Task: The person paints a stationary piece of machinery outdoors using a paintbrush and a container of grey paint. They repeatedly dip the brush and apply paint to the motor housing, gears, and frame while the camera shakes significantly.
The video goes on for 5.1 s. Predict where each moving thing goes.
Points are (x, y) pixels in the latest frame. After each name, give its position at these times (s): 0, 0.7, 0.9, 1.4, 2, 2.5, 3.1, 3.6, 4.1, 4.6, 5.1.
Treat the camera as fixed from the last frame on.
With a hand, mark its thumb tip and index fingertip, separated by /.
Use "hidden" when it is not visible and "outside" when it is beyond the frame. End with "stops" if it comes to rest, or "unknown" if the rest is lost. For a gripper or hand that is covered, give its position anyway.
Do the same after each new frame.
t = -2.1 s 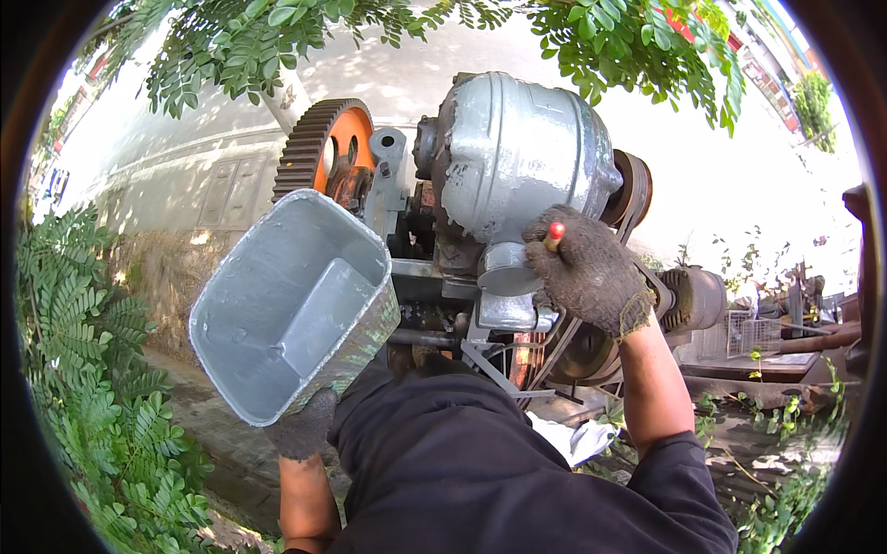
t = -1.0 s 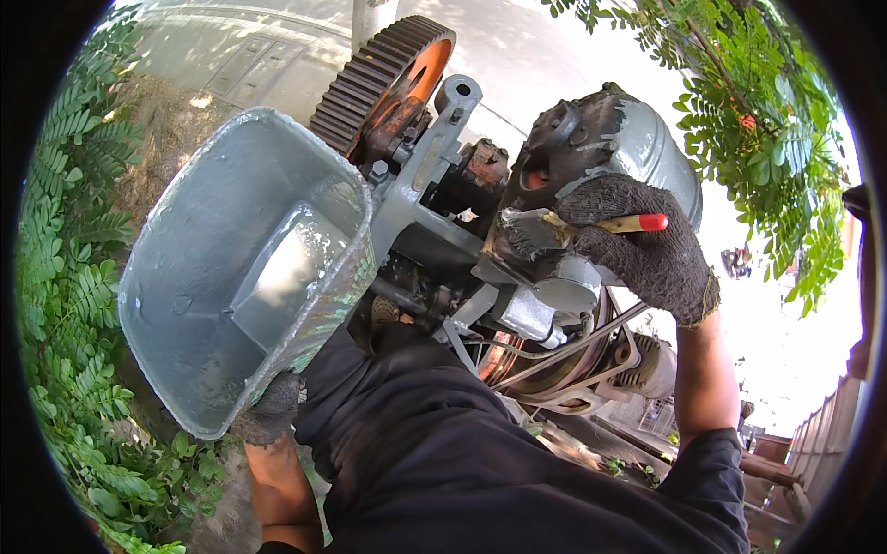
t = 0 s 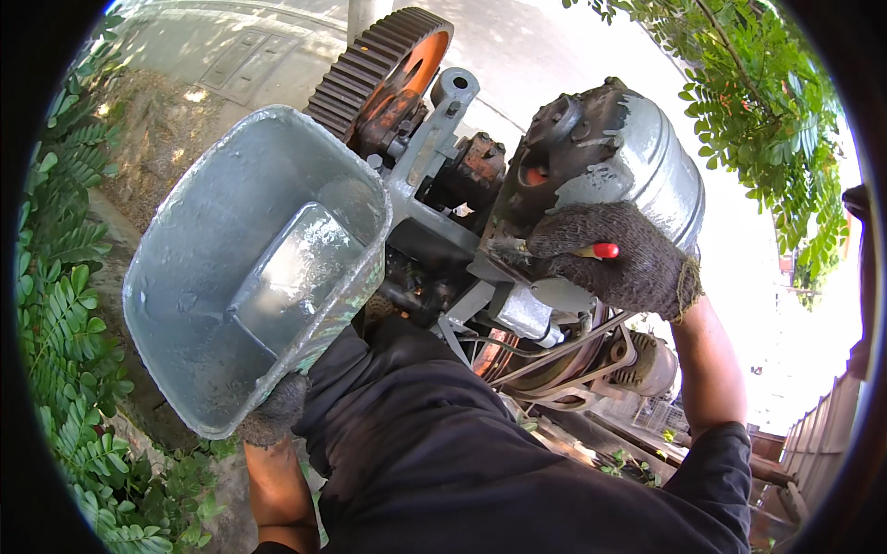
grey paint tub with green-streaked sides: (258, 271) (254, 272) (256, 276) (252, 278) (243, 286) (239, 294) (238, 294) (234, 299) (228, 304) (234, 296) (239, 300)
paintbrush with red-tipped wooden handle: (550, 251) (581, 223) (578, 228) (552, 252) (541, 220) (529, 228) (530, 238) (594, 233) (483, 225) (533, 225) (481, 329)
left hand: (280, 365)/(231, 351) (274, 359)/(233, 358) (263, 352)/(238, 377) (258, 358)/(229, 375) (252, 367)/(230, 371) (242, 374)/(223, 383) (253, 373)/(222, 367) (249, 381)/(226, 377) (247, 380)/(222, 369) (243, 375)/(223, 365) (256, 368)/(228, 364)
right hand: (570, 264)/(554, 241) (579, 237)/(569, 221) (573, 239)/(565, 222) (549, 247)/(540, 236) (525, 228)/(526, 218) (513, 233)/(521, 223) (515, 241)/(515, 224) (568, 231)/(566, 214) (473, 230)/(471, 219) (517, 237)/(505, 219) (479, 356)/(467, 325)

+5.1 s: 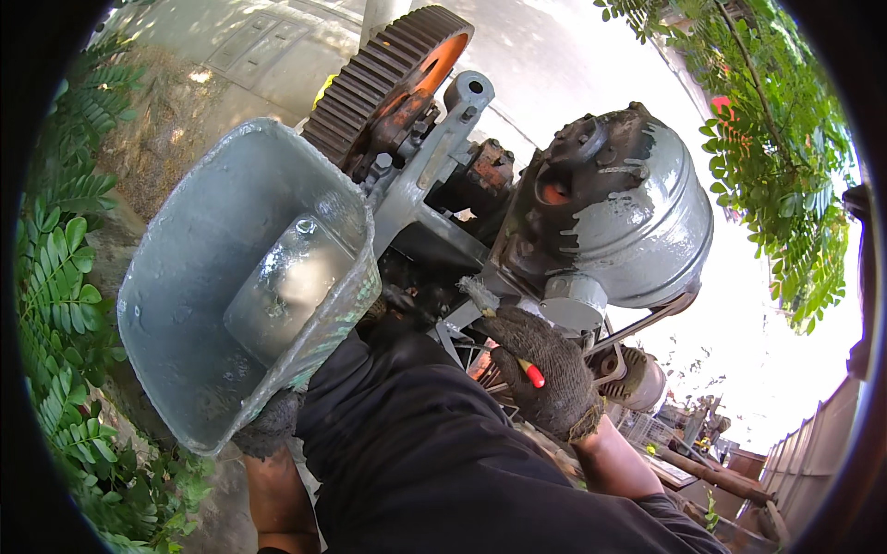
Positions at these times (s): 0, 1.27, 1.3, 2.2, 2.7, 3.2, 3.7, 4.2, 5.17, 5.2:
grey paint tub with green-streaked sides: (249, 285) (326, 14) (334, 4) (376, 10) outside outside outside outside (467, 10) (460, 6)
paintbrush with red-tipped wooden handle: (502, 330) (640, 336) (642, 334) (630, 356) (655, 336) (664, 356) (656, 374) (658, 348) (639, 340) (640, 339)
left hand: (262, 358)/(235, 352) (244, 113)/(256, 65) (249, 105)/(264, 56) (308, 95)/(309, 56) (262, 65)/(245, 18) (292, 82)/(310, 31) (312, 75)/(273, 4) (322, 78)/(292, 14) (373, 104)/(402, 67) (366, 97)/(393, 60)
right hand: (497, 356)/(489, 325) (643, 336)/(638, 325) (645, 335)/(641, 323) (647, 369)/(642, 357) (661, 333)/(653, 322) (672, 350)/(665, 336) (660, 371)/(657, 361) (665, 342)/(656, 329) (655, 329)/(639, 330) (654, 329)/(638, 330)

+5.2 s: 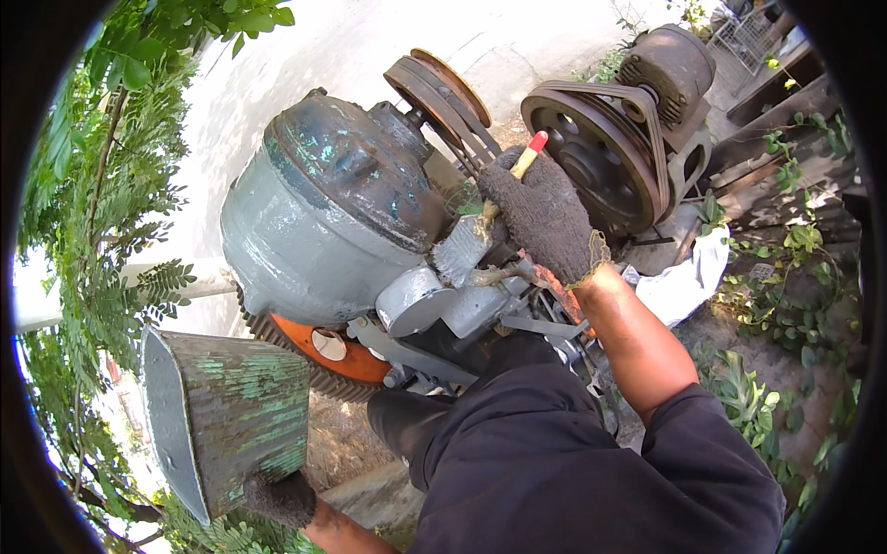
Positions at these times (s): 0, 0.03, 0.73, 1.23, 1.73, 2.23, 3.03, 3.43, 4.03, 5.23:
grey paint tub with green-streaked sides: (224, 420) (224, 419) (242, 427) (271, 440) (265, 471) (277, 455) (284, 479) (281, 447) (357, 408) (343, 426)
paintbrush with red-tipped wooden handle: (489, 211) (485, 212) (472, 236) (346, 344) (390, 274) (388, 268) (418, 251) (556, 222) (456, 278) (391, 242)
left hand: (265, 447)/(248, 453) (263, 448)/(247, 454) (276, 455)/(259, 464) (306, 470)/(285, 475) (298, 495)/(287, 493) (313, 483)/(297, 485) (317, 509)/(307, 503) (320, 474)/(302, 475) (386, 452)/(303, 426) (385, 454)/(291, 437)
right hand: (472, 189)/(482, 201) (468, 196)/(478, 206) (476, 200)/(478, 215) (345, 358)/(339, 335) (365, 271)/(385, 263) (375, 278)/(386, 262) (395, 224)/(414, 217) (564, 206)/(560, 184) (475, 245)/(469, 200) (381, 190)/(374, 199)

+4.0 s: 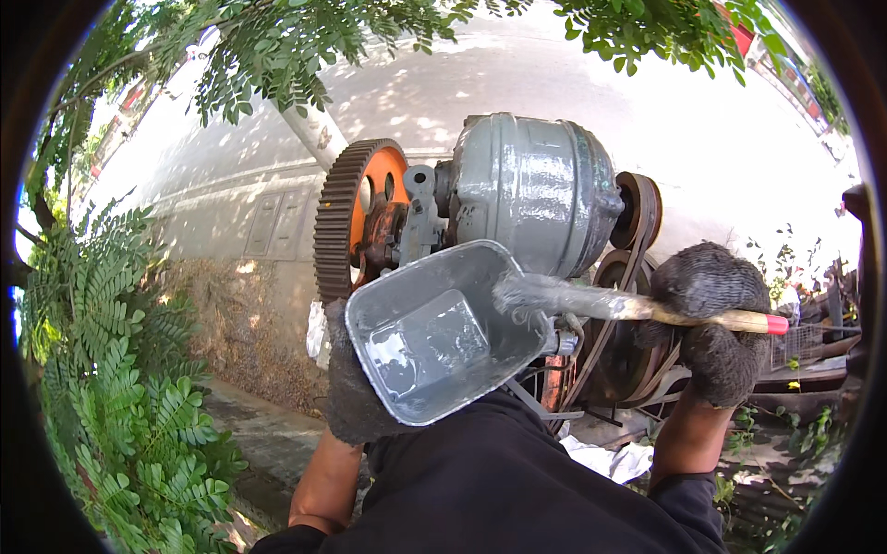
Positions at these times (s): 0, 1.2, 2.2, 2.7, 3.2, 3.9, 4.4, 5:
grey paint tub with green-streaked sides: (443, 331) (453, 334) (384, 330) (358, 335) (355, 333) (339, 335) (332, 336) (329, 342)
paintbrush with red-tipped wooden handle: (638, 307) (607, 261) (574, 213) (548, 293) (579, 118) (597, 171) (580, 307) (587, 218)
left hand: (426, 384)/(368, 304) (449, 384)/(375, 301) (413, 404)/(311, 334) (380, 410)/(292, 346) (379, 399)/(316, 355) (357, 404)/(319, 369) (343, 406)/(310, 369) (338, 404)/(302, 370)
right hand: (677, 301)/(671, 282) (644, 239)/(621, 234) (575, 217)/(570, 202) (550, 315)/(530, 287) (571, 141)/(561, 116) (587, 172)/(588, 156) (570, 328)/(565, 300) (576, 233)/(565, 198)

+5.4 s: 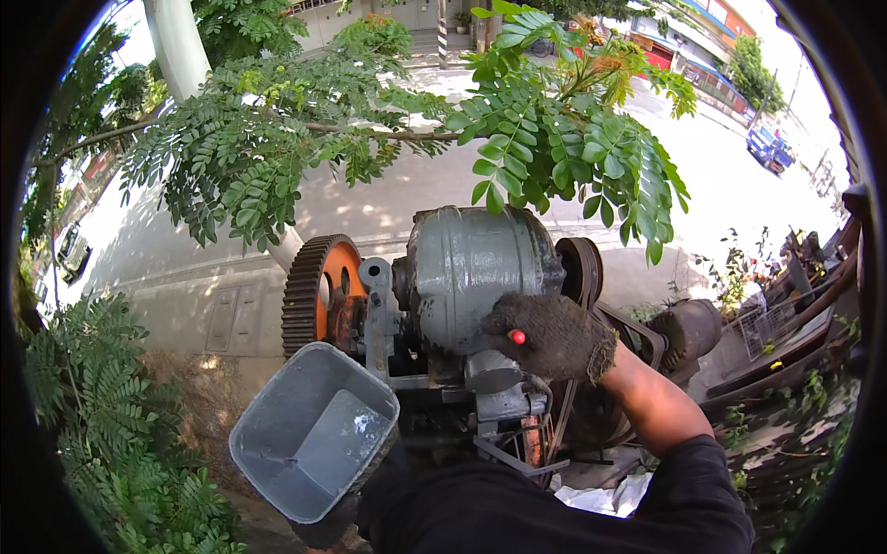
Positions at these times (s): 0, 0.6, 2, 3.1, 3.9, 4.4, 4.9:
grey paint tub with green-streaked sides: (315, 432) (306, 437) (325, 438) (341, 435) (343, 443) (407, 443) (412, 427)
paintbrush with red-tipped wooden handle: (493, 339) (489, 381) (491, 373) (537, 361) (552, 329) (446, 423) (482, 359)
left hand: (330, 488)/(293, 463) (334, 494)/(299, 467) (342, 491)/(310, 470) (350, 487)/(323, 463) (368, 494)/(319, 461) (424, 490)/(349, 426) (436, 456)/(362, 417)
right hand: (494, 349)/(488, 327) (499, 404)/(465, 372) (493, 386)/(479, 366) (538, 370)/(526, 349) (558, 337)/(548, 316) (448, 441)/(432, 420) (476, 346)/(470, 342)

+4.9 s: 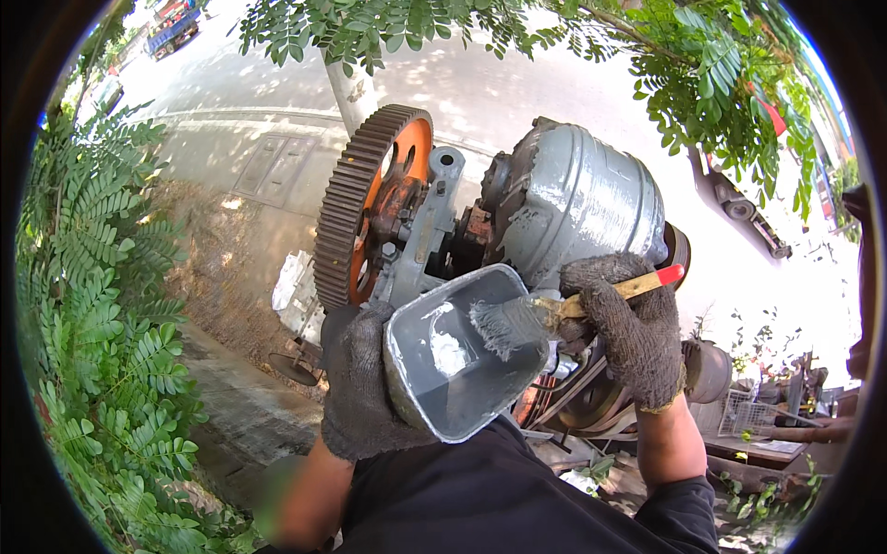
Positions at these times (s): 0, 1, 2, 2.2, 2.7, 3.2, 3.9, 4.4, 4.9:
grey paint tub with green-streaked sides: (466, 352) (393, 325) (368, 347) (364, 344) (364, 345) (366, 346) (353, 353) (343, 344) (325, 331)
paintbrush with red-tipped wooden handle: (574, 305) (600, 269) (557, 309) (644, 261) (654, 249) (592, 247) (540, 332) (582, 248) (513, 255)
left hand: (473, 394)/(414, 318) (399, 383)/(328, 315) (386, 414)/(293, 340) (382, 409)/(291, 341) (377, 407)/(296, 340) (382, 428)/(284, 342) (367, 419)/(274, 358) (365, 421)/(281, 375) (365, 429)/(287, 388)
right hand: (579, 288)/(566, 280) (606, 268)/(601, 243) (560, 323)/(549, 295) (633, 289)/(627, 258) (637, 276)/(632, 246) (589, 249)/(582, 230) (539, 338)/(521, 305) (569, 268)/(547, 239) (511, 266)/(489, 240)

